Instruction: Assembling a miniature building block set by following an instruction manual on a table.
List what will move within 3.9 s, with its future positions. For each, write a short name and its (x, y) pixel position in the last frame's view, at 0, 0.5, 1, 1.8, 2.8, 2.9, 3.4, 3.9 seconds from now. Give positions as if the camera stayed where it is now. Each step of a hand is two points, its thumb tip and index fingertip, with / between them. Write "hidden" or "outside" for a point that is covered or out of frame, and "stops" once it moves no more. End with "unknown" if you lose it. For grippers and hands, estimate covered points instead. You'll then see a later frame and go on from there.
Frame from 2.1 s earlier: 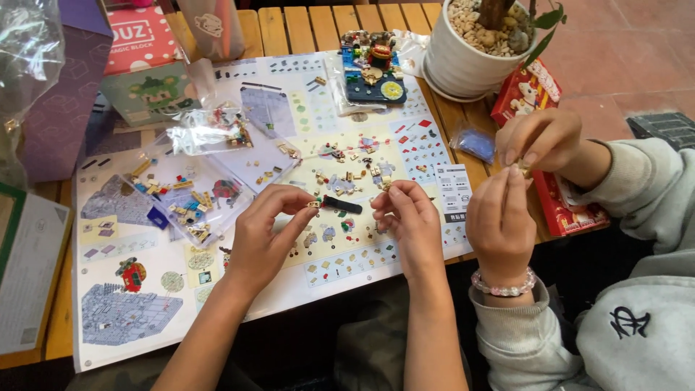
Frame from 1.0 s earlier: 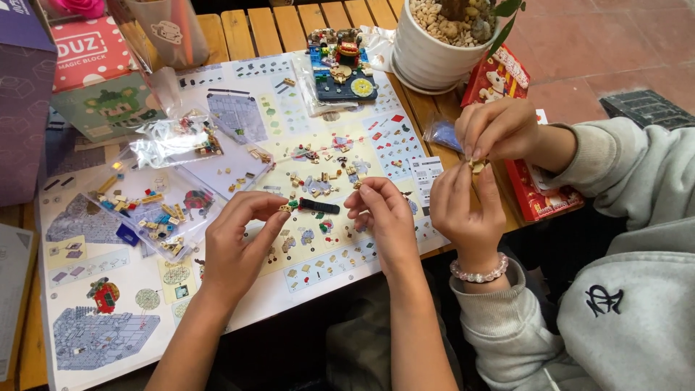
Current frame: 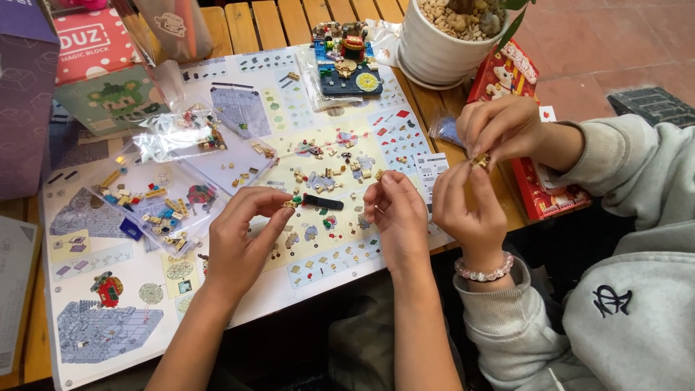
tan block assembly: (481, 161) (481, 161) (481, 161) (481, 161) (481, 161) (481, 161) (481, 161) (302, 193)
tiny tan block piece: (380, 174) (379, 174) hidden hidden (305, 222) (309, 225) (324, 202) (324, 198)
tiny tan and brown block piece: (289, 204) (291, 203) (292, 203) (293, 207) (293, 223) hidden hidden hidden
left hand: (288, 209)/(289, 196) (290, 209)/(291, 196) (290, 209)/(290, 196) (293, 212)/(292, 200) (293, 226)/(297, 212) (296, 231)/(301, 218) (294, 216)/(289, 187) (301, 195)/(298, 170)
right hand: (386, 177)/(380, 180) (384, 178)/(379, 179) (380, 179)/(374, 182) (376, 184)/(372, 185) (309, 221)/(304, 212) (312, 225)/(306, 217) (325, 208)/(326, 203) (326, 202)/(327, 194)

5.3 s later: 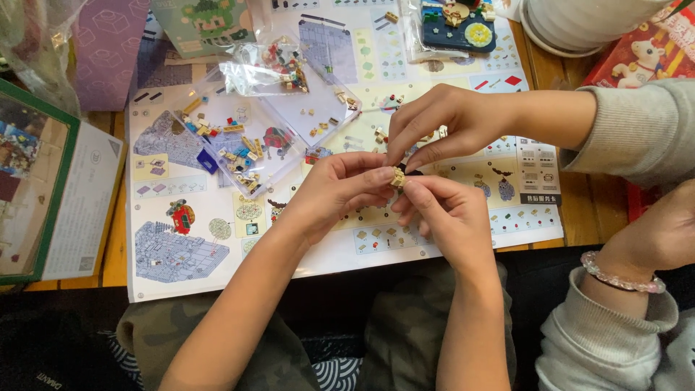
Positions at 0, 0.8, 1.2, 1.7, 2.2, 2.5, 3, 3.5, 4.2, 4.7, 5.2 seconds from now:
tan block assembly: (397, 178) (400, 175) (396, 178) (394, 176) (389, 186) (384, 182) (382, 186) (377, 181) (391, 174) stops
left hand: (394, 171)/(396, 164) (395, 174)/(395, 158) (393, 174)/(393, 158) (389, 173)/(390, 171) (382, 177)/(380, 180) (378, 168)/(376, 178) (376, 171)/(372, 182) (361, 175)/(373, 175) (381, 181)/(386, 165) (379, 185)/(384, 167) (378, 187)/(384, 170)
right hand: (409, 182)/(393, 185) (402, 182)/(407, 177) (396, 190)/(406, 183) (396, 187)/(404, 169) (391, 196)/(391, 179) (393, 189)/(389, 178) (390, 190)/(387, 181) (386, 187)/(383, 178) (396, 184)/(395, 169) (403, 176)/(393, 171) (405, 177)/(394, 172)

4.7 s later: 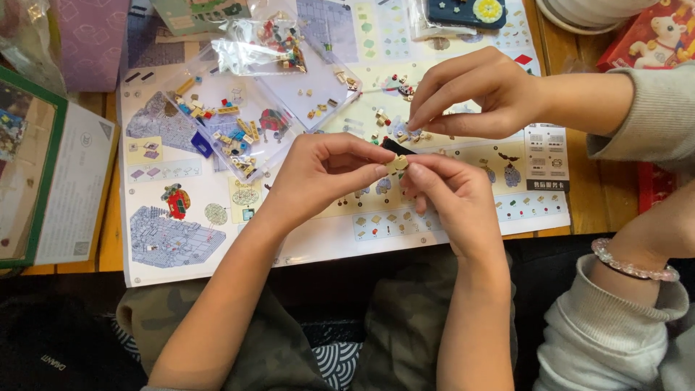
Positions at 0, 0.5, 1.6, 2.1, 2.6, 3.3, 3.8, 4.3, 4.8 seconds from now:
tan block assembly: (396, 165) (393, 164) (420, 145) outside stops
left hand: (385, 177)/(390, 157) (384, 178)/(391, 160) (406, 177)/(413, 150) (386, 178)/(392, 169) (383, 162)/(382, 152) (378, 146)/(380, 135) (379, 144)/(381, 135) (362, 143)/(365, 132) (371, 150)/(372, 139)
right hand: (411, 167)/(400, 161) (413, 168)/(401, 162) (451, 150)/(447, 137) (510, 153)/(498, 163) (621, 162)/(643, 106) (618, 164)/(635, 139) outside/(635, 133) (437, 128)/(418, 162) (432, 136)/(418, 129)

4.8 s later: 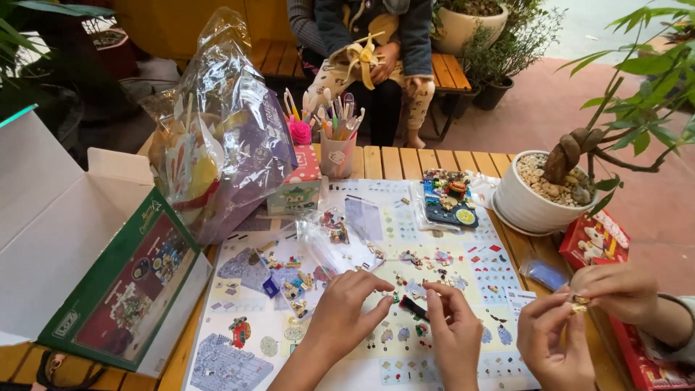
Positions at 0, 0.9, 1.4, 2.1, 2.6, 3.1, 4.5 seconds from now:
black brick separator tool: (414, 308) (414, 308) (414, 308) (414, 308) (415, 312) (416, 309) (393, 305)
left hand: (390, 299)/(391, 292) (390, 302)/(384, 260) (388, 299)/(384, 260) (384, 303)/(385, 282) (395, 313)/(400, 292) (400, 310)/(403, 291) (386, 301)/(384, 306)
right hand: (431, 293)/(421, 288) (424, 285)/(432, 257) (433, 288)/(441, 260) (439, 303)/(429, 287) (404, 314)/(409, 298) (406, 310)/(410, 298) (395, 315)/(393, 306)

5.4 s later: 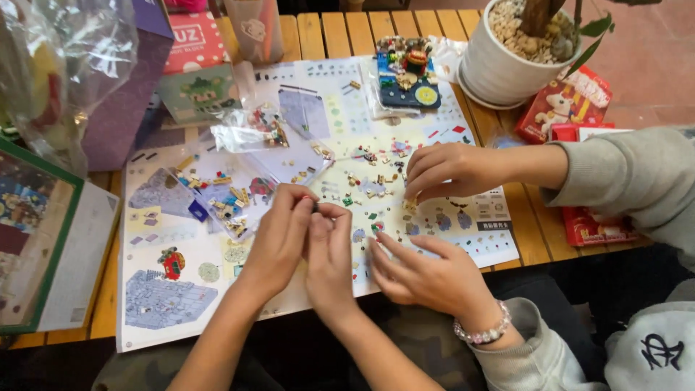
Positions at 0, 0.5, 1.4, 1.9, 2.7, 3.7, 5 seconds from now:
black brick separator tool: (315, 206) (300, 209) (320, 239) (310, 250) (322, 234) (319, 242) (297, 209)
left hand: (304, 201)/(314, 197) (282, 201)/(297, 200) (333, 180)/(331, 188) (313, 200)/(314, 200) (311, 230)/(316, 223) (315, 240)/(310, 238) (295, 216)/(295, 214)
right hand: (327, 218)/(321, 210) (305, 219)/(307, 208) (321, 255)/(325, 234) (312, 258)/(304, 242) (323, 250)/(316, 232) (374, 236)/(369, 213) (473, 203)/(473, 181)

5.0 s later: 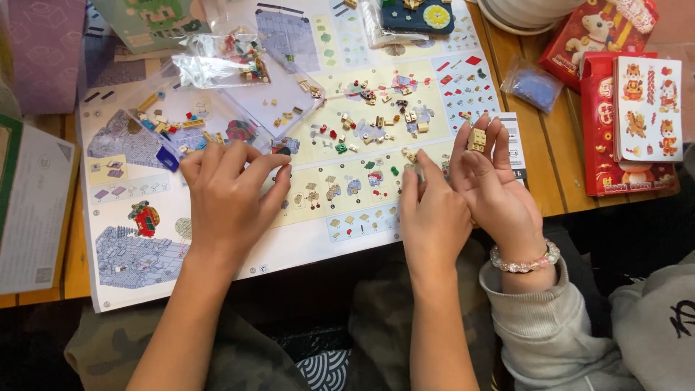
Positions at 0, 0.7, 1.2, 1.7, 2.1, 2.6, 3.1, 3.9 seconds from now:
left hand: (281, 164)/(280, 161) (271, 161)/(274, 160) (266, 163)/(269, 161) (349, 230)/(335, 181) (329, 227)/(332, 189) (347, 229)/(350, 189) (347, 235)/(350, 188) (334, 233)/(342, 195)
right hand: (489, 147)/(492, 121) (507, 139)/(511, 120) (517, 135)/(527, 124) (365, 217)/(350, 192) (351, 243)/(340, 195) (353, 242)/(362, 193) (357, 241)/(363, 196) (349, 243)/(360, 192)

